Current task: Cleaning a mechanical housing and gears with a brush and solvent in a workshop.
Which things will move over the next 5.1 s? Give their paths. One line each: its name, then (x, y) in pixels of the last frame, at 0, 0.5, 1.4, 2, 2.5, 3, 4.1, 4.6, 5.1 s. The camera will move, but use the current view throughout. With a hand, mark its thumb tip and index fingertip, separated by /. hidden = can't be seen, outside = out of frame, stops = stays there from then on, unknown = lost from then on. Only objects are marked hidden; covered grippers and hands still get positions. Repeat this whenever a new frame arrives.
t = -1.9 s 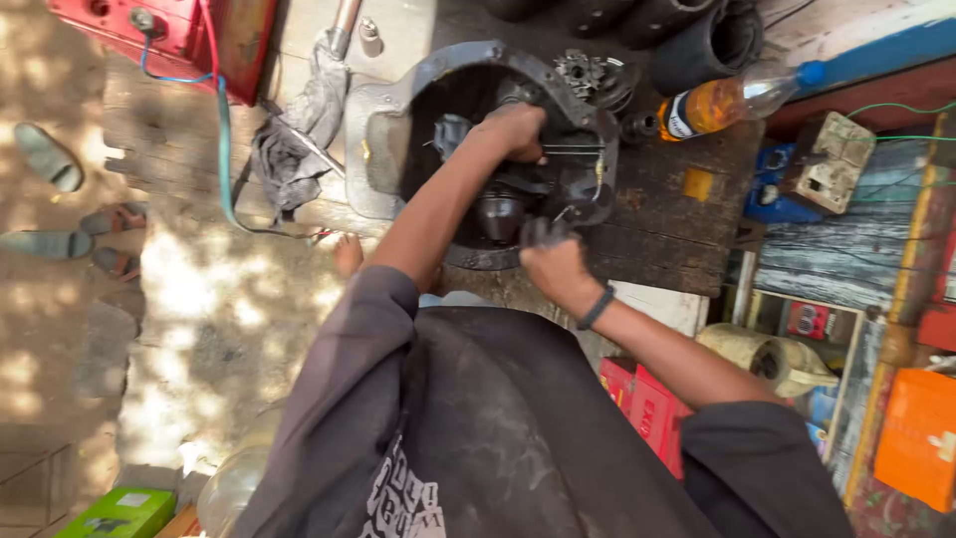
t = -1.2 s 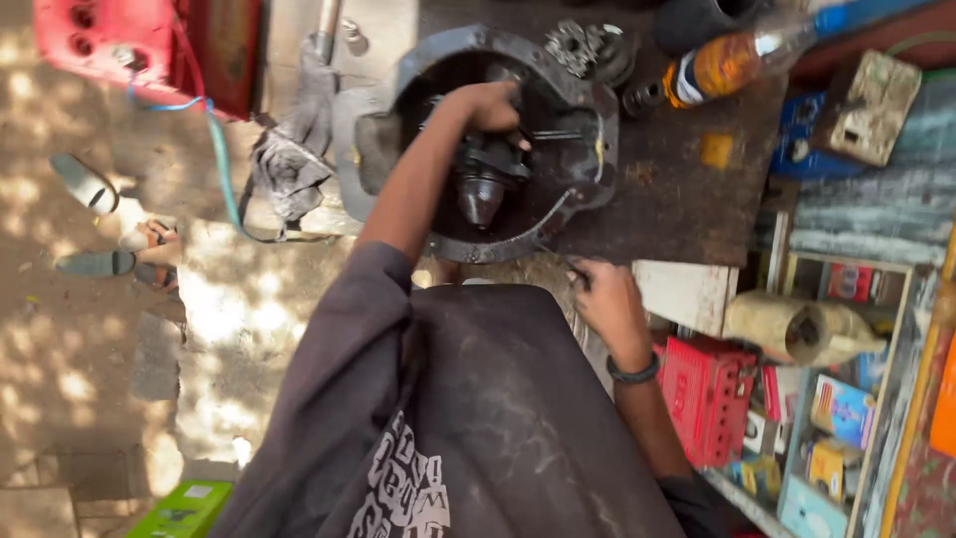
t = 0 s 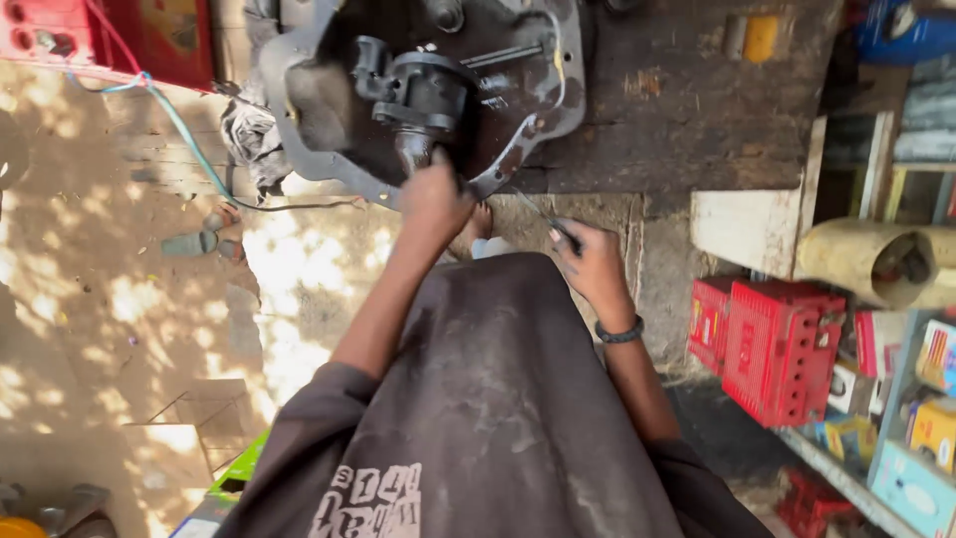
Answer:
flat metal scraper blade: (547, 218) (597, 223) (655, 117) (651, 122) (612, 87) (465, 65) (445, 66) (488, 60) (573, 86)
black cast metal part with round bore: (421, 97) (411, 90) (413, 101) (417, 88) (416, 105) (432, 121) (369, 99) (348, 86) (367, 109)
left hand: (464, 182)/(448, 168) (435, 142)/(440, 147) (444, 153)/(439, 154) (453, 152)/(445, 150) (422, 179)/(390, 166) (443, 179)/(415, 166) (310, 80)/(297, 58) (363, 45)/(335, 46) (305, 66)/(332, 80)
right hand: (555, 233)/(557, 220) (600, 235)/(603, 223) (658, 136)/(662, 130) (655, 138)/(658, 132) (620, 101)/(621, 88) (471, 82)/(468, 90) (441, 84)/(448, 88) (483, 91)/(474, 89) (559, 112)/(548, 104)

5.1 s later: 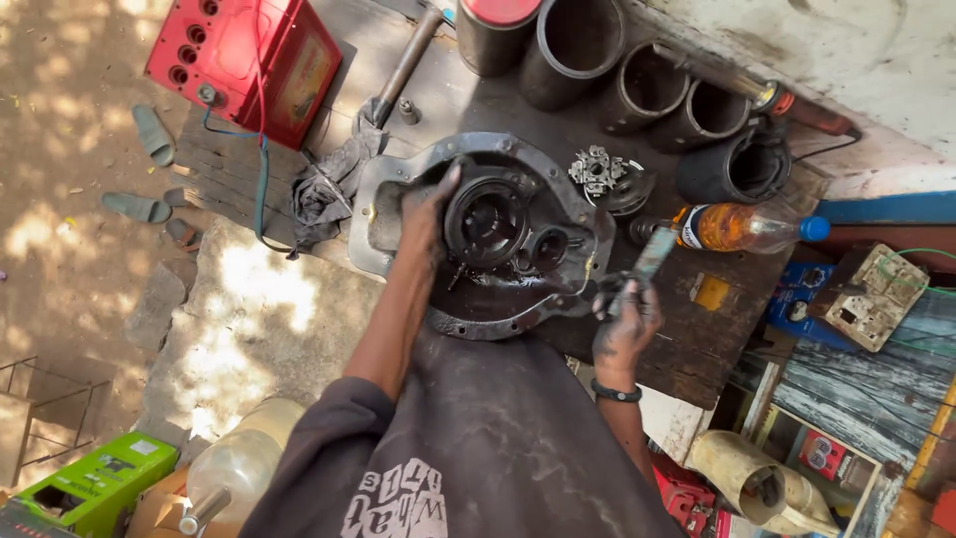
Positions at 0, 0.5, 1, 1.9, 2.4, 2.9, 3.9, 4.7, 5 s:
flat metal scraper blade: (644, 269) (552, 294) (523, 269) (512, 263) (517, 259) (518, 281) (508, 250) (581, 293) (581, 306)
black cast metal part with round bore: (493, 221) (500, 240) (512, 241) (506, 241) (501, 242) (510, 245) (501, 236) (498, 232) (499, 229)
left hand: (462, 175)/(466, 188) (468, 195)/(483, 202) (480, 200)/(491, 212) (477, 207)/(488, 218) (470, 206)/(481, 216) (481, 209)/(490, 216) (453, 206)/(458, 217) (453, 223)/(454, 204) (456, 215)/(455, 201)
right hand: (628, 281)/(620, 272) (555, 291)/(557, 271) (544, 288)/(530, 276) (503, 258)/(504, 250) (509, 257)/(501, 260) (518, 280)/(513, 275) (537, 275)/(538, 265) (601, 317)/(593, 295) (597, 326)/(594, 307)

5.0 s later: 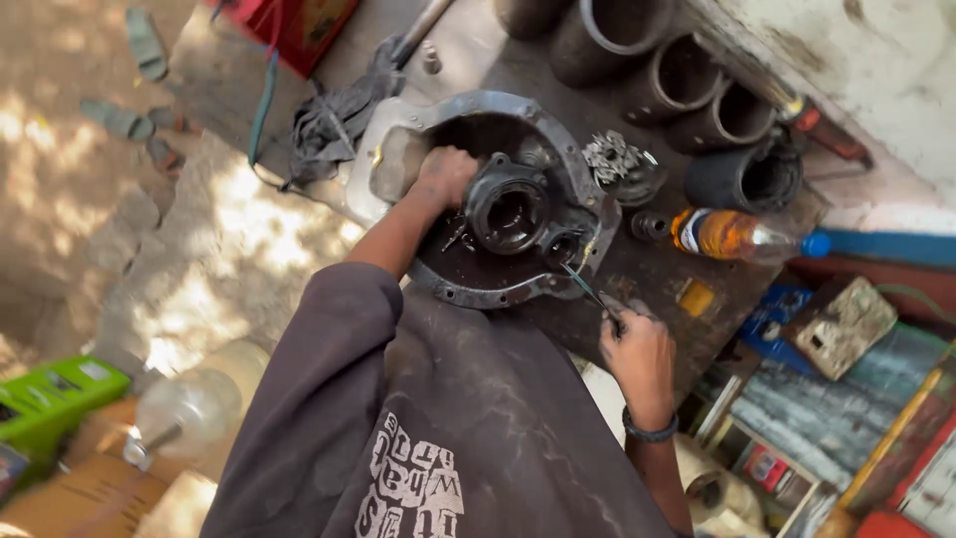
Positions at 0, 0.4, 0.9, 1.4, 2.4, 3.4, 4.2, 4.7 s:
flat metal scraper blade: (592, 294) (577, 286) (589, 289) (528, 205) hidden hidden hidden hidden
right hand: (606, 317)/(605, 298) (588, 305)/(591, 285) (597, 306)/(601, 289) (538, 214)/(538, 214) (518, 219)/(519, 215) (507, 217)/(507, 221) (524, 216)/(522, 207) (513, 228)/(515, 232)

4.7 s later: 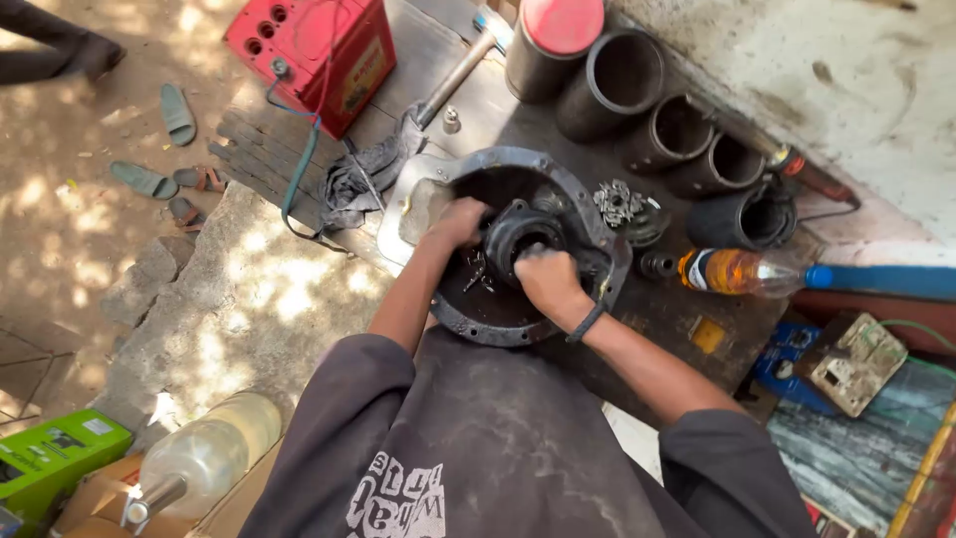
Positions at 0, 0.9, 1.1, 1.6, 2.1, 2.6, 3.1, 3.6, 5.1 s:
flat metal scraper blade: hidden hidden hidden hidden (520, 265) (520, 268) (521, 272) hidden (539, 248)
right hand: (529, 267)/(531, 271) (561, 279)/(562, 276) (538, 295)/(540, 293) (538, 284)/(539, 281) (539, 286)/(537, 282) (540, 287)/(537, 284) (544, 295)/(541, 287) (543, 271)/(542, 267) (553, 240)/(546, 239)

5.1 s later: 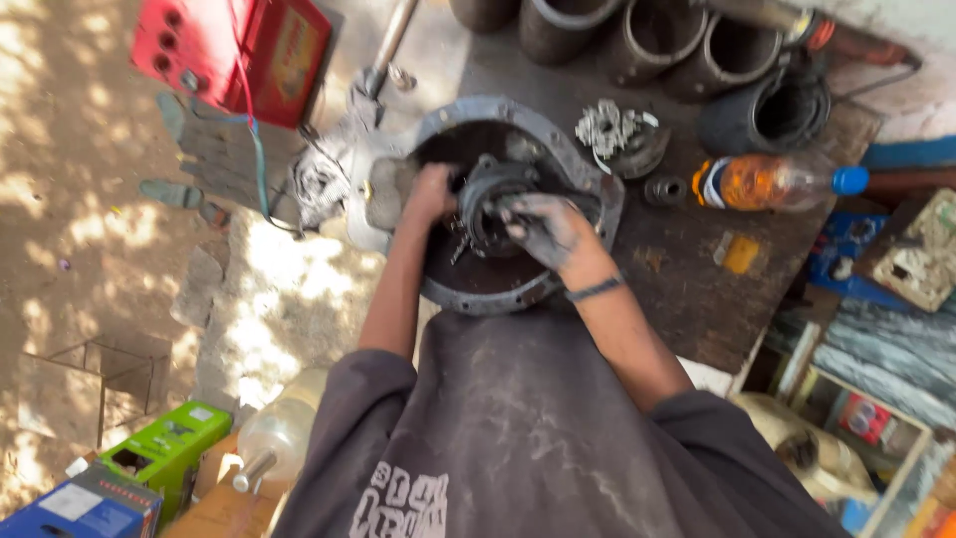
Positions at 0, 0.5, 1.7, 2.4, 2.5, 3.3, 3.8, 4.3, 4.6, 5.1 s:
flat metal scraper blade: (511, 218) (516, 217) (544, 215) (534, 210) (531, 214) (517, 235) (610, 198) (623, 211) (630, 219) (643, 232)
black cast metal part with round bore: (500, 205) (505, 204) (511, 197) (523, 197) (521, 196) (521, 198) (521, 200) (520, 203) (519, 205) (537, 199)
left hand: (460, 192)/(461, 168) (463, 191)/(465, 165) (461, 189)/(469, 160) (472, 194)/(475, 171) (471, 196)/(474, 174) (469, 192)/(468, 171) (467, 192)/(467, 166) (467, 193)/(469, 175) (470, 194)/(472, 174) (481, 186)/(480, 165)
right hand: (524, 206)/(516, 207) (536, 209)/(533, 213) (572, 245)/(559, 243) (563, 216)/(548, 203) (572, 232)/(549, 214) (533, 252)/(542, 240) (604, 215)/(613, 205) (532, 219)/(550, 216) (516, 214)/(519, 207) (661, 217)/(652, 224)

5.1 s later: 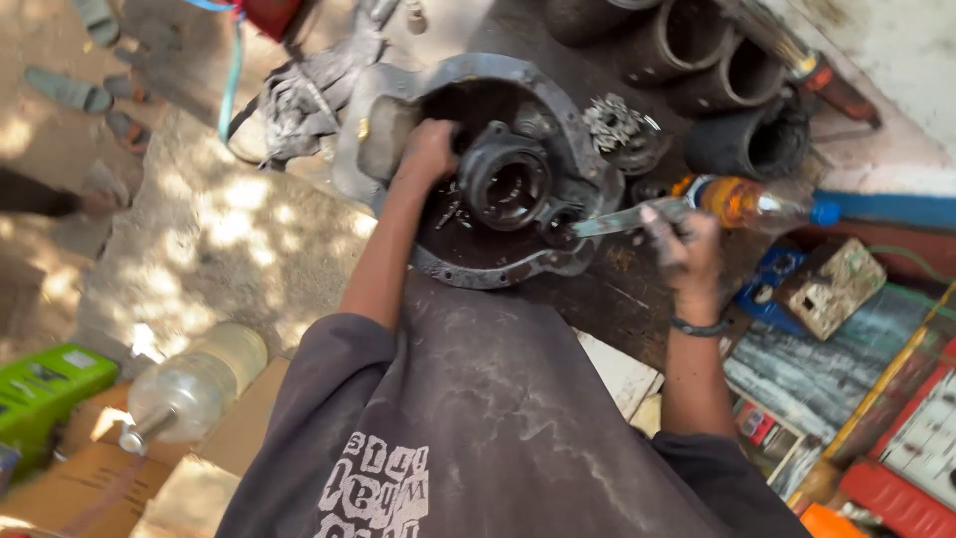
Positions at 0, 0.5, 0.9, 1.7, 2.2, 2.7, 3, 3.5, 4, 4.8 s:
flat metal scraper blade: (624, 221) (594, 240) (595, 219) (591, 225) (617, 233) (597, 222) (595, 236) (593, 234) (593, 240) (605, 230)
black cast metal part with round bore: (506, 179) (505, 176) (534, 172) (518, 163) (517, 171) (520, 173) (523, 167) (525, 170) (530, 170) (552, 157)
left hand: (453, 154)/(456, 132) (468, 127)/(455, 124) (532, 144)/(512, 136) (529, 145)/(499, 128) (528, 152)/(498, 134) (533, 155)/(505, 134) (538, 149)/(511, 126) (540, 150)/(512, 128) (542, 155)/(520, 130) (566, 148)/(554, 129)
right hand: (645, 208)/(632, 216) (618, 253)/(590, 233) (614, 221)/(588, 211) (593, 232)/(584, 218) (635, 247)/(622, 231) (604, 227)/(602, 220) (608, 245)/(596, 228) (604, 240)/(590, 224) (606, 252)/(594, 236) (605, 231)/(598, 229)

